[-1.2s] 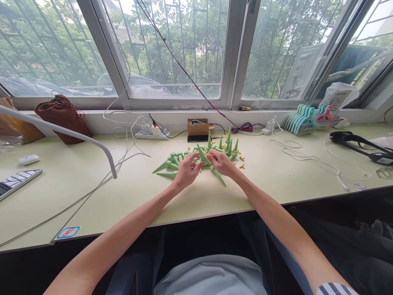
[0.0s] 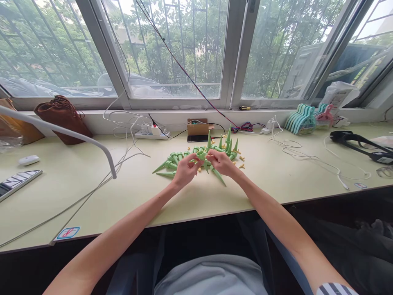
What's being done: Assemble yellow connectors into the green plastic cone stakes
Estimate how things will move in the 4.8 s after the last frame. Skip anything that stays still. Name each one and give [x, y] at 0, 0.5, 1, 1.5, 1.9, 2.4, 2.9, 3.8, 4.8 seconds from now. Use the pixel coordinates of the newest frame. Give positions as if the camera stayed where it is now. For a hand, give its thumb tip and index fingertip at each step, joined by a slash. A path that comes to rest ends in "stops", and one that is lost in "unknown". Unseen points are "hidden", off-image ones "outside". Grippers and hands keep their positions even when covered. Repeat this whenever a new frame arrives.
green plastic cone stake: [201, 156] [198, 157] [198, 157] [200, 157] [200, 154] [200, 154] [201, 156] [208, 167] [200, 157]
left hand: [205, 162]/[200, 162] [195, 151]/[201, 167] [197, 152]/[204, 171] [202, 157]/[201, 165] [205, 162]/[204, 160] [206, 162]/[203, 161] [206, 162]/[203, 162] [208, 165]/[202, 168] [199, 154]/[199, 172]

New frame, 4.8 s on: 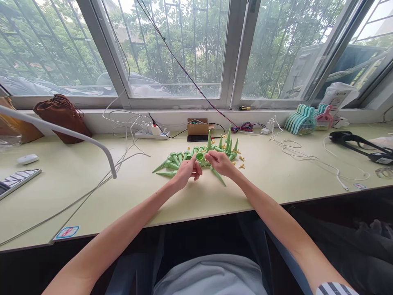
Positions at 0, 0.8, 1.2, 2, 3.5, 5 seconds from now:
left hand: [199, 153]/[199, 172] [203, 157]/[202, 168] [207, 162]/[200, 166] [207, 161]/[204, 160] [203, 156]/[204, 163] [206, 161]/[200, 153]

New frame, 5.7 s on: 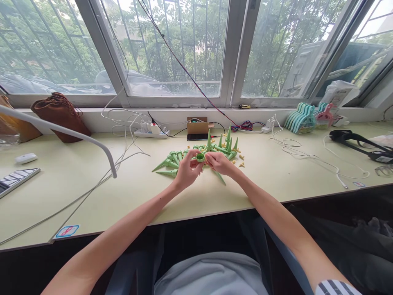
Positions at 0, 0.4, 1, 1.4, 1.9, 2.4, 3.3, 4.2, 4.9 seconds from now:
green plastic cone stake: [200, 157] [202, 157] [202, 157] [202, 157] [203, 161] [200, 153] [202, 157] [203, 157] [206, 166]
left hand: [205, 162]/[201, 156] [205, 167]/[204, 155] [203, 159]/[202, 155] [200, 153]/[198, 160] [205, 157]/[202, 163] [207, 162]/[202, 165] [205, 163]/[205, 160] [201, 154]/[198, 156] [206, 160]/[201, 159]

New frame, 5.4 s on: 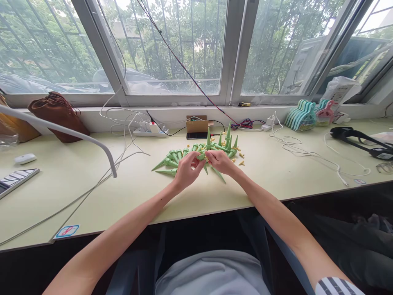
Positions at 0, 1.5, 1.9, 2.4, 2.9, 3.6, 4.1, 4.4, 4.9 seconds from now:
green plastic cone stake: [203, 161] [199, 157] [202, 159] [198, 153] [198, 153] [200, 155] [203, 159] [202, 155] [203, 162]
left hand: [206, 161]/[202, 160] [200, 152]/[202, 167] [202, 153]/[202, 166] [206, 161]/[198, 167] [208, 161]/[206, 159] [206, 161]/[206, 157] [205, 162]/[208, 159] [203, 158]/[203, 153] [203, 154]/[204, 160]

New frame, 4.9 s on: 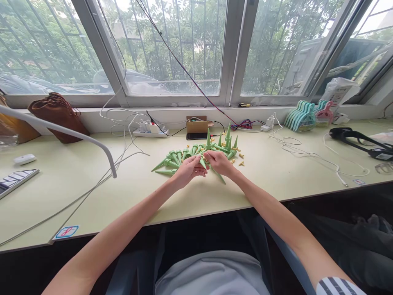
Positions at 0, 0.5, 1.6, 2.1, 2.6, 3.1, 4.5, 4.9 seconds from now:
small yellow connector: hidden hidden hidden hidden hidden [229, 161] [208, 155] [207, 155]
left hand: [203, 154]/[204, 161] [204, 158]/[204, 159] [204, 157]/[201, 153] stops
right hand: [204, 153]/[211, 162] [204, 154]/[210, 164] [209, 147]/[212, 158] [231, 151]/[232, 154] [232, 163]/[232, 162] [232, 164]/[232, 164] [209, 154]/[211, 157] [208, 155]/[210, 158]

